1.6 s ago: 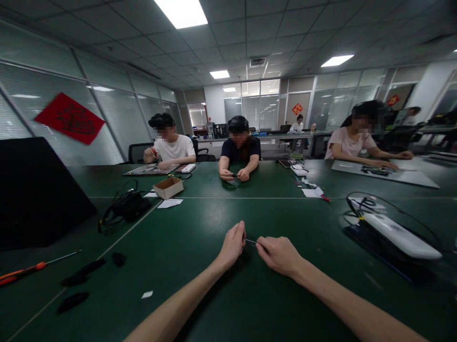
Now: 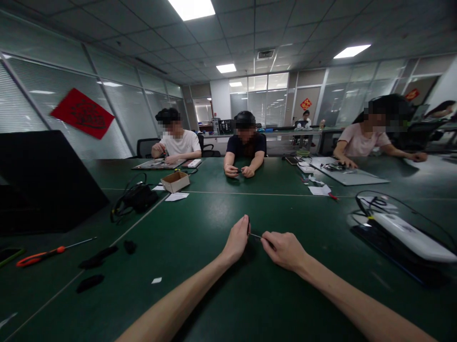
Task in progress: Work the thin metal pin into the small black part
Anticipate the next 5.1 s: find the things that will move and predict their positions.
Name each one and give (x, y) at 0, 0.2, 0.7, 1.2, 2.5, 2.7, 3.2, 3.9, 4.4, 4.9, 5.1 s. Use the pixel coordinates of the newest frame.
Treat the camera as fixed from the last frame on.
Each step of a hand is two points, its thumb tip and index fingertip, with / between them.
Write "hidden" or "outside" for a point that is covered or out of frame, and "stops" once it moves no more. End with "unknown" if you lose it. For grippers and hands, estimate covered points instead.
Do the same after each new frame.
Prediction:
thin metal pin tool with dark handle: (263, 238) (263, 238) (263, 239) (263, 237) (263, 235) (263, 236) (264, 236) (264, 234) (275, 221) (264, 235) (265, 235)
right hand: (265, 241)/(266, 244) (266, 240)/(266, 243) (266, 242)/(266, 244) (266, 240)/(266, 242) (265, 238)/(265, 240) (265, 239)/(265, 240) (266, 239)/(266, 240) (266, 236)/(268, 239) (277, 224)/(273, 227) (267, 238)/(266, 239) (267, 238)/(266, 239)

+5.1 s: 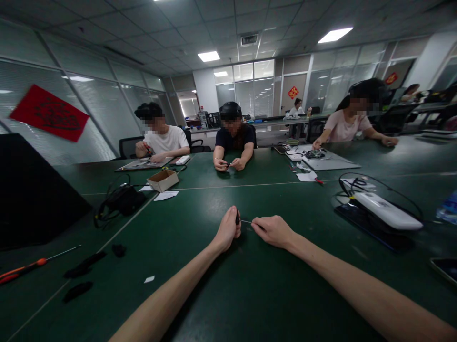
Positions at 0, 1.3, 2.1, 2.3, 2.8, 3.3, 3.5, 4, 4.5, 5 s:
thin metal pin tool with dark handle: (253, 223) (254, 212) (250, 224) stops
right hand: (255, 226)/(255, 227) (255, 215)/(254, 218) (252, 225)/(253, 230) (252, 227)/(253, 231) (252, 228)/(252, 231) (252, 228)/(253, 231) stops

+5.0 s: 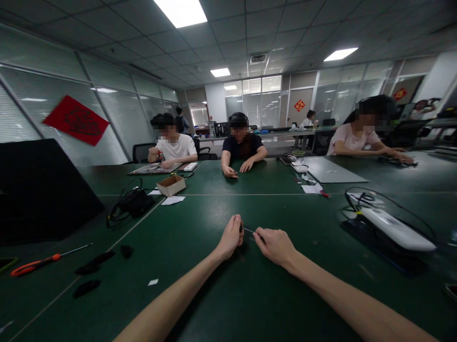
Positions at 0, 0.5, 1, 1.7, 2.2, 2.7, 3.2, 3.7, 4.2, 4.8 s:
thin metal pin tool with dark handle: (256, 234) (255, 232) (262, 222) (256, 226) (253, 231) stops
right hand: (257, 235)/(259, 239) (257, 234)/(258, 237) (263, 225)/(263, 229) (259, 231)/(256, 227) (256, 238)/(252, 230) (255, 237)/(252, 233) stops

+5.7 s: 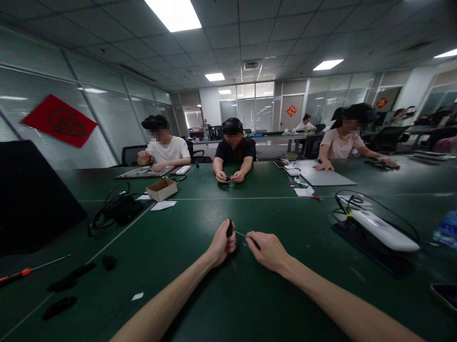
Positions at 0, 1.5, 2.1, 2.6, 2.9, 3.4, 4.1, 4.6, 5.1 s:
thin metal pin tool with dark handle: (248, 238) (246, 240) (247, 239) (247, 238) (245, 248) (245, 250) (247, 239) stops
right hand: (250, 239)/(248, 239) (247, 243)/(244, 240) (249, 242)/(246, 241) (248, 243)/(246, 240) (245, 256)/(240, 233) (245, 257)/(238, 234) (248, 243)/(247, 242) stops

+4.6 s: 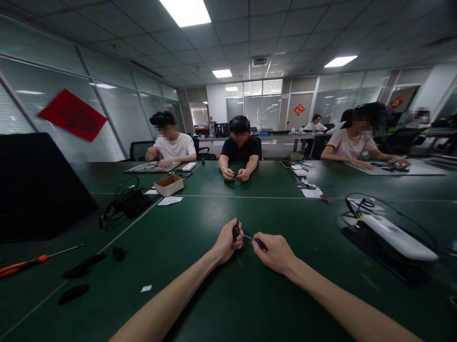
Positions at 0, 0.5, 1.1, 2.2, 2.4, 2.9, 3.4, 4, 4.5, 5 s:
small black plastic part: (236, 231) (238, 230) (237, 231) (232, 231) (234, 233) (235, 234) (235, 232) (236, 232) (235, 229) (244, 240)
thin metal pin tool with dark handle: (255, 240) (255, 239) (255, 241) (253, 240) (253, 243) (252, 244) (253, 244) (251, 243) (250, 243) (258, 229)
right hand: (256, 243)/(255, 242) (256, 242)/(255, 243) (256, 243)/(254, 242) (257, 244)/(253, 238) (256, 248)/(253, 244) (255, 249)/(252, 245) (256, 248)/(254, 245) (256, 250)/(252, 245) (252, 245)/(247, 246) (258, 232)/(253, 235)

